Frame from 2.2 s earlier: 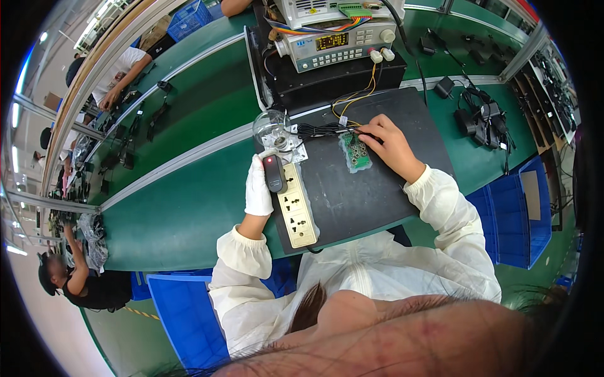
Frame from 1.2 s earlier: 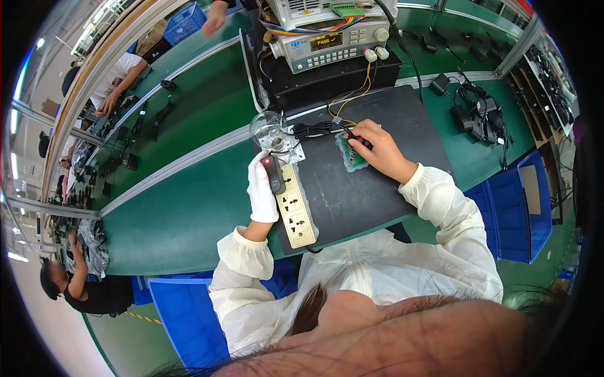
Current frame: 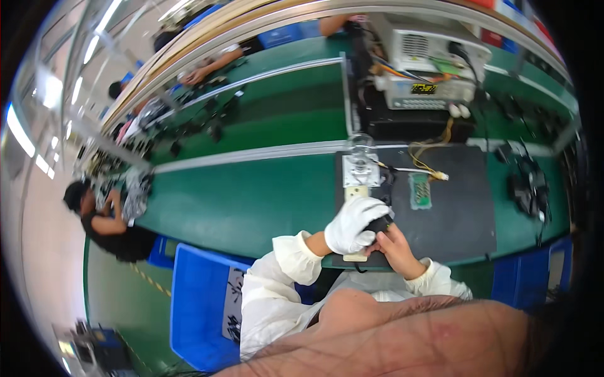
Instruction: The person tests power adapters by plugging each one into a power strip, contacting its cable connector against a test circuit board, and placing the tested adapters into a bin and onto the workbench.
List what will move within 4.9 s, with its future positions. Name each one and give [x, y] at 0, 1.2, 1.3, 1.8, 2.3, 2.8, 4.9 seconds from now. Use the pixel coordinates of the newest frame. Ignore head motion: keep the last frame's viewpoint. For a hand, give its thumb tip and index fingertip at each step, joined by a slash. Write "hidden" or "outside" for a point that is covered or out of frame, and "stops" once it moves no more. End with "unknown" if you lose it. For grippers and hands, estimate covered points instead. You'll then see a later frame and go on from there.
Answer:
black power adapter with cable: [379, 224] [519, 173] [514, 170] [514, 180] stops
left hand: [376, 236]/[384, 206] [340, 179]/[336, 168] [338, 178]/[333, 167] [270, 151]/[254, 146] [246, 146]/[233, 146] stops
right hand: [380, 232]/[369, 221] [516, 175]/[531, 172] [507, 178]/[522, 170] [423, 238]/[425, 217] [407, 239]/[411, 218] [408, 238]/[411, 217] unknown

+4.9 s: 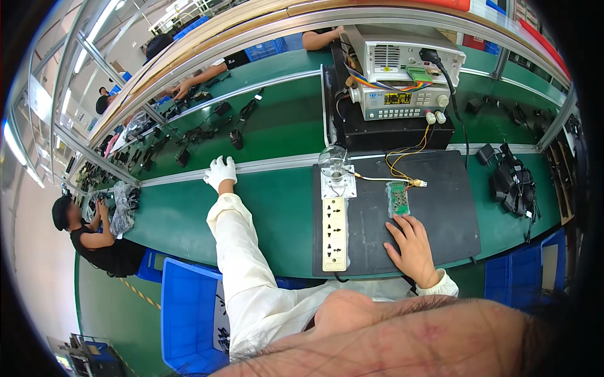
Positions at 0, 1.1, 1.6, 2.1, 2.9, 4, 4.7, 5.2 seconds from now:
black power adapter with cable: [183, 156] [183, 156] [183, 156] [175, 163] [165, 171] [300, 236] [349, 210] [347, 199]
left hand: [231, 158]/[222, 157] [268, 150]/[269, 144] [224, 156]/[207, 156] [205, 156]/[197, 146] [195, 169]/[192, 166] [279, 236]/[297, 216] [325, 189]/[328, 177] [327, 184]/[333, 185]

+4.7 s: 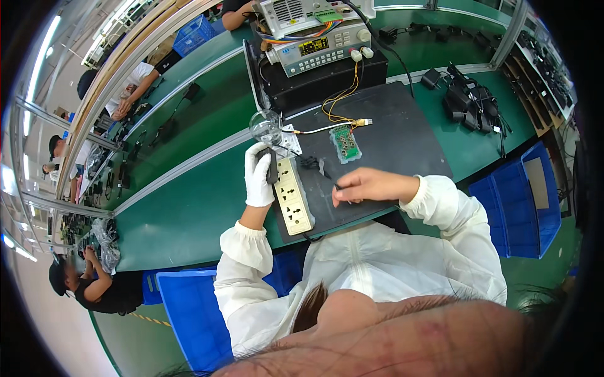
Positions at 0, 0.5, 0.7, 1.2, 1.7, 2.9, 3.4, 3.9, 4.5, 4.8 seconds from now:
left hand: [268, 156]/[267, 145] [269, 152]/[275, 151] [261, 154]/[272, 154] [257, 154]/[275, 157] [253, 153]/[273, 154] [252, 155]/[273, 155] [265, 164]/[271, 153] [267, 158]/[276, 153] [255, 158]/[277, 151] [250, 159]/[275, 150]
right hand: [339, 196]/[341, 208] [338, 134]/[338, 130] [340, 137]/[338, 131] [344, 141]/[346, 134] [342, 142]/[348, 133] [340, 142]/[349, 133] [341, 142]/[348, 134] [344, 129]/[344, 122] [342, 141]/[346, 136] [342, 142]/[347, 136]

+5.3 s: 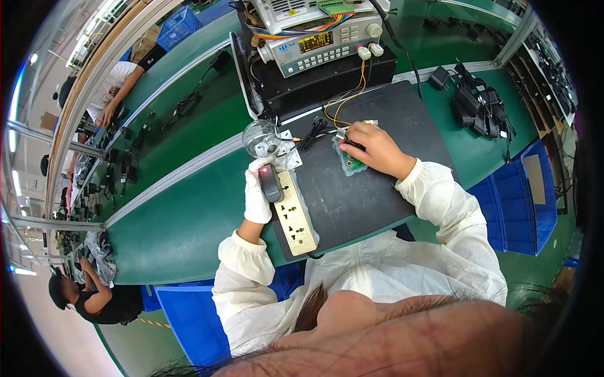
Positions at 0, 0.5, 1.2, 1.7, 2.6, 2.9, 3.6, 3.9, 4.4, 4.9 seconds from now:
black power adapter with cable: [270, 183] [271, 183] [274, 181] [272, 181] [270, 178] [270, 178] [270, 179] [269, 180] [272, 180] [261, 195]
left hand: [245, 172]/[273, 160] [250, 172]/[272, 161] [259, 170]/[274, 159] [260, 171]/[273, 159] [255, 168]/[270, 156] [255, 168]/[270, 156] [256, 169]/[272, 157] [256, 170]/[273, 158] [268, 177]/[270, 159] [284, 196]/[250, 177]
right hand: [346, 149]/[350, 142] [346, 148]/[351, 142] [346, 147]/[351, 140] [345, 141]/[349, 136] [342, 146]/[346, 138] [343, 144]/[346, 138] [343, 145]/[346, 137] [343, 146]/[346, 137] [347, 138]/[350, 130] [337, 174]/[333, 176]

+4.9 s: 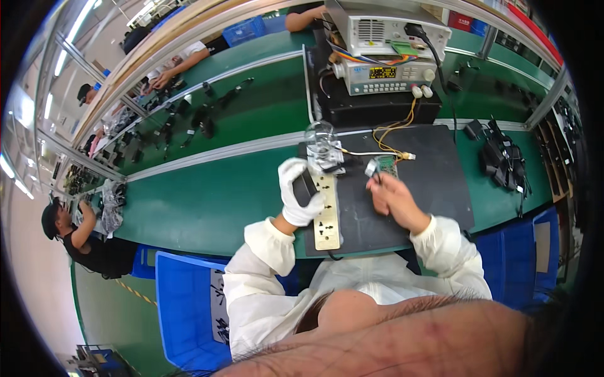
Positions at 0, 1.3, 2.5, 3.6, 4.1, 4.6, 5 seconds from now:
black power adapter with cable: [304, 188] [542, 166] [537, 169] [486, 111] stops
bunch of black power adapters: hidden [478, 158] [478, 158] [487, 129] [526, 105] [515, 70] [464, 75]
left hand: [326, 193]/[302, 167] [302, 162]/[303, 153] [276, 147]/[272, 143] [278, 151]/[279, 150] stops
right hand: [376, 186]/[371, 187] [527, 159]/[535, 162] [525, 165]/[532, 169] [462, 131]/[472, 119] [508, 101]/[518, 95] [481, 66]/[492, 51] [441, 88]/[442, 65]

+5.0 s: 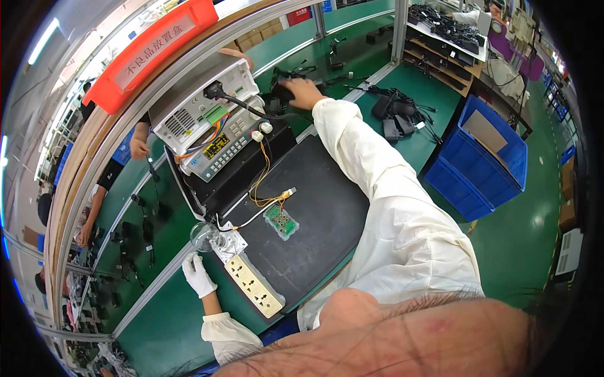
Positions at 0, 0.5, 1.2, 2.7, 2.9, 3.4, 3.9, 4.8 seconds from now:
bunch of black power adapters: [281, 91] [316, 99] stops
bunch of black power adapters: [384, 108] [384, 110] [383, 112] [355, 114] [355, 126] [345, 127] [326, 68] [293, 120]
right hand: [293, 103]/[282, 82] [360, 104]/[361, 98] [388, 120]/[388, 103] [366, 119]/[367, 107] [361, 140]/[361, 111] [350, 145]/[349, 115] [331, 82]/[331, 55] [394, 127]/[399, 111]

